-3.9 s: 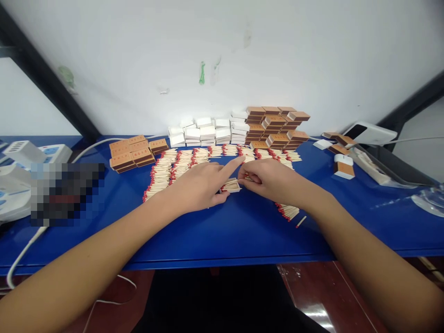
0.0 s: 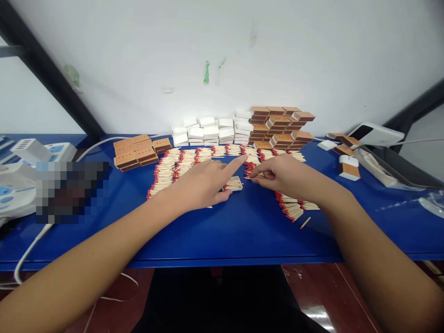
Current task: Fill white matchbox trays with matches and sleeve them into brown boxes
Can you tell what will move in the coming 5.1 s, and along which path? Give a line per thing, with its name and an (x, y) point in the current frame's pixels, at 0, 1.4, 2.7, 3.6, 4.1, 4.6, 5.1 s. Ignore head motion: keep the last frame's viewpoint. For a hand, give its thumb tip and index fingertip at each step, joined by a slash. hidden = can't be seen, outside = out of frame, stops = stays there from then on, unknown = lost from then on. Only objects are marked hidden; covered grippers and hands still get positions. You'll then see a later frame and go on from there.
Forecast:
red-tipped match: (250, 179) (235, 179) hidden hidden hidden hidden hidden
right hand: (255, 178)/(251, 182) (242, 176)/(244, 181) (258, 182)/(258, 184) (263, 184)/(264, 188) (255, 182)/(257, 185) (250, 180)/(255, 185) (251, 180)/(255, 183)

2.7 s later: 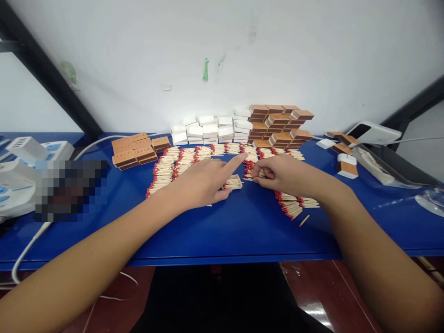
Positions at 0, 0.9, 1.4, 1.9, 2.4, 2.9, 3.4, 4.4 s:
red-tipped match: (250, 179) (250, 182) (249, 182) (248, 182) (246, 177) (235, 180) hidden hidden
right hand: (258, 180)/(258, 183) (262, 182)/(263, 187) (255, 180)/(257, 184) (250, 179)/(255, 183) (251, 178)/(254, 182) (239, 178)/(239, 179) (241, 182)/(245, 186) (255, 177)/(250, 181)

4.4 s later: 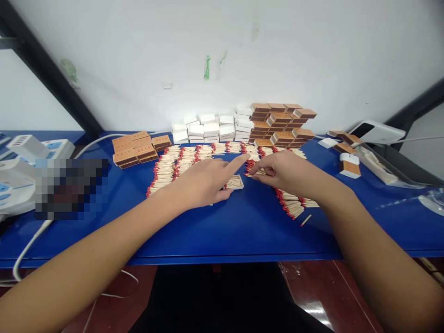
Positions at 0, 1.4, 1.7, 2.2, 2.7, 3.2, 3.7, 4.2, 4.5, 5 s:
red-tipped match: (250, 177) (248, 182) (247, 181) (237, 181) (237, 181) hidden hidden hidden hidden hidden
left hand: (226, 188)/(245, 157) (225, 186)/(244, 155) (225, 186)/(244, 156) (227, 189)/(245, 157) (228, 188)/(246, 158) (230, 189)/(249, 158) (231, 190)/(249, 160) (229, 191)/(244, 159) (234, 195)/(239, 162) (229, 194)/(221, 185)
right hand: (255, 176)/(251, 180) (253, 181)/(256, 183) (255, 179)/(256, 183) (243, 182)/(244, 184) (244, 181)/(247, 184) (239, 182)/(238, 185) (238, 183)/(234, 189) (236, 182)/(238, 183) (241, 173)/(245, 178) (303, 113)/(310, 123)

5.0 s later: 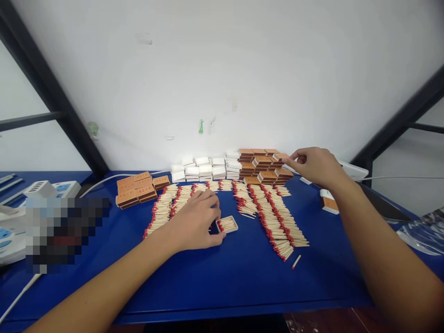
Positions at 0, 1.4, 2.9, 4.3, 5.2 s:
white matchbox tray with matches: (227, 225) (216, 206) (223, 198) hidden hidden
brown matchbox sleeve: hidden (238, 228) (239, 196) (224, 197) (150, 172)
left hand: (224, 234)/(217, 225) (213, 211)/(210, 205) (222, 203)/(218, 193) (222, 205)/(221, 192) (161, 174)/(154, 174)
right hand: (282, 159)/(290, 166) (237, 239)/(242, 226) (234, 207)/(238, 195) (237, 199)/(235, 210) (242, 186)/(252, 199)

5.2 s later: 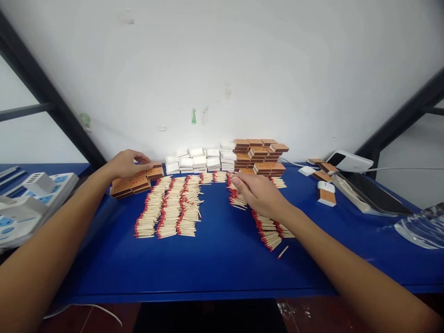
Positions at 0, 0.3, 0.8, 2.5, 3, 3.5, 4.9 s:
brown matchbox sleeve: (144, 165) (146, 165) (153, 170) hidden hidden (151, 166) (153, 166)
left hand: (154, 167)/(149, 166) (155, 166)/(151, 165) (163, 171)/(159, 171) unknown

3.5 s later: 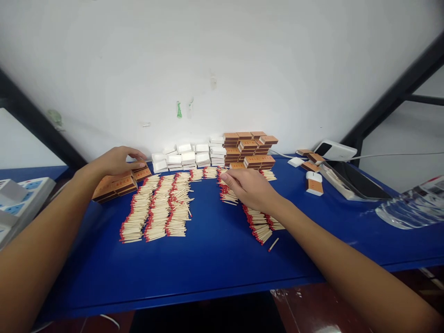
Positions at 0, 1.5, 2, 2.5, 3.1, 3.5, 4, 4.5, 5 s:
left hand: (144, 165)/(145, 160) (117, 164)/(104, 183) unknown
right hand: (221, 174)/(236, 187) (221, 173)/(237, 187) (221, 173)/(237, 188) (221, 174)/(237, 187) (222, 173)/(237, 188) (225, 170)/(240, 184) (243, 167)/(244, 173) (254, 140)/(259, 142) (220, 155)/(221, 158)

